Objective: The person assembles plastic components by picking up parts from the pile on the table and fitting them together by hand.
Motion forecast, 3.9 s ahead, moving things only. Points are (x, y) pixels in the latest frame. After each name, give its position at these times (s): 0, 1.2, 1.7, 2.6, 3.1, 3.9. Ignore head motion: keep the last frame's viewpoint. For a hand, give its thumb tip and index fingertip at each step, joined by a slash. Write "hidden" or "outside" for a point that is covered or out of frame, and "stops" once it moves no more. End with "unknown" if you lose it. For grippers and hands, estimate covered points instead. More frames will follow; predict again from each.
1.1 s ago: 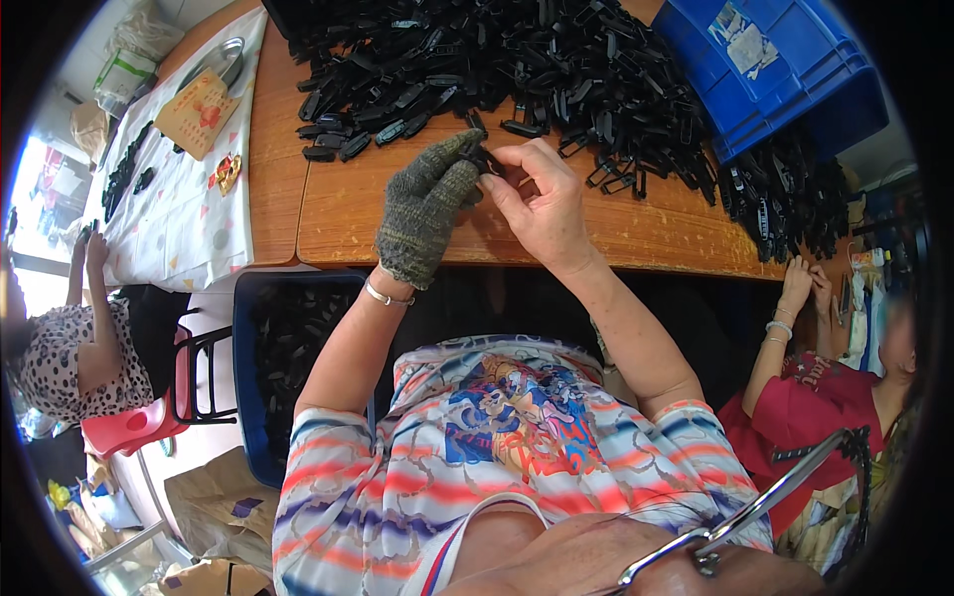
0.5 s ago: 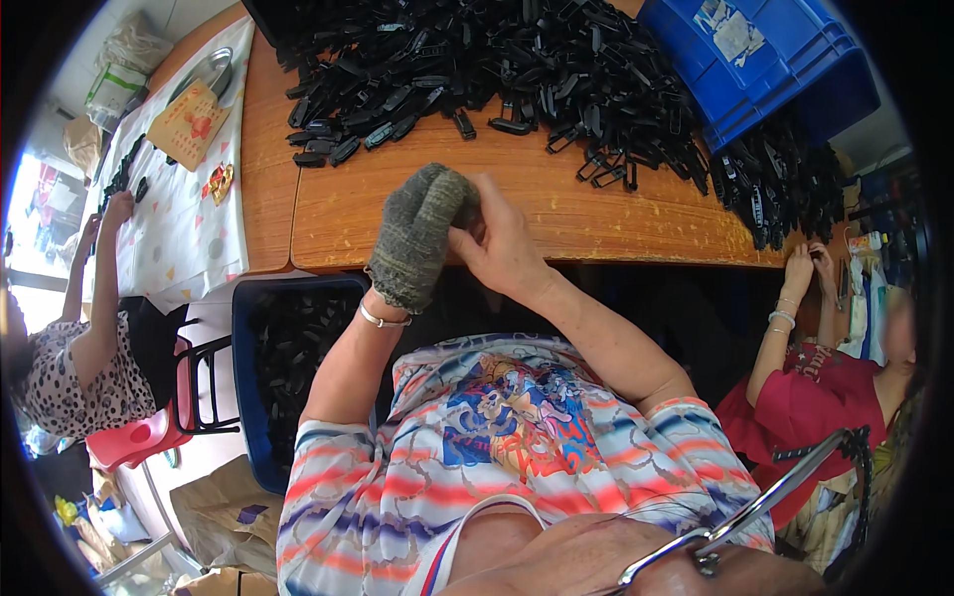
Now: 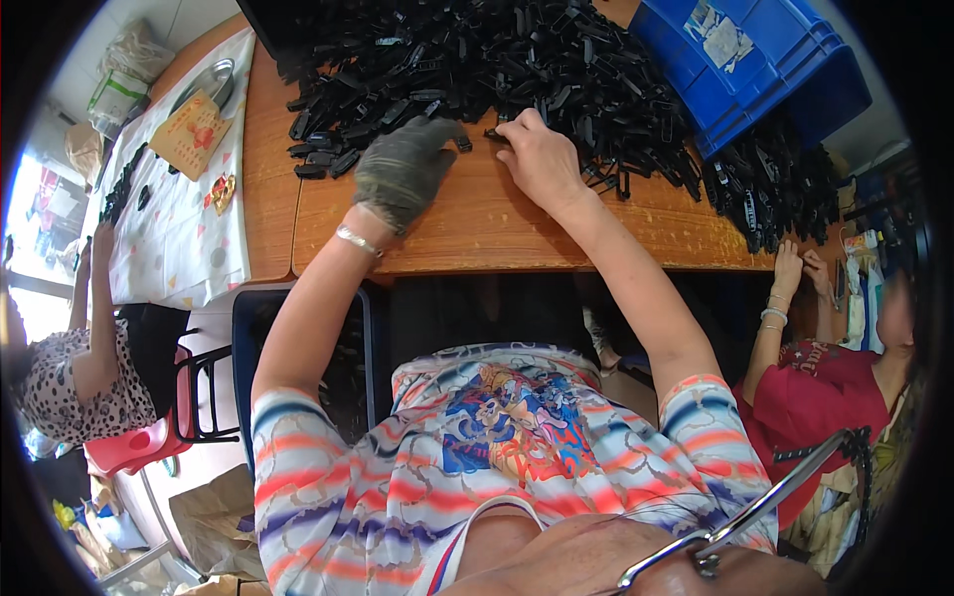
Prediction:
black plastic clip body: (462, 140) (447, 141) (456, 146) (451, 154) (454, 168) hidden
black plastic loop frame: (498, 136) (458, 140) (461, 148) (457, 155) (459, 169) hidden
left hand: (447, 155)/(453, 135) (458, 155)/(444, 145) (446, 149)/(450, 144) (443, 153)/(444, 141) (452, 176)/(450, 152) (319, 252)/(336, 256)
right hand: (501, 151)/(501, 135) (464, 152)/(466, 135) (457, 164)/(464, 142) (456, 164)/(459, 142) (459, 184)/(465, 152) (455, 220)/(454, 179)

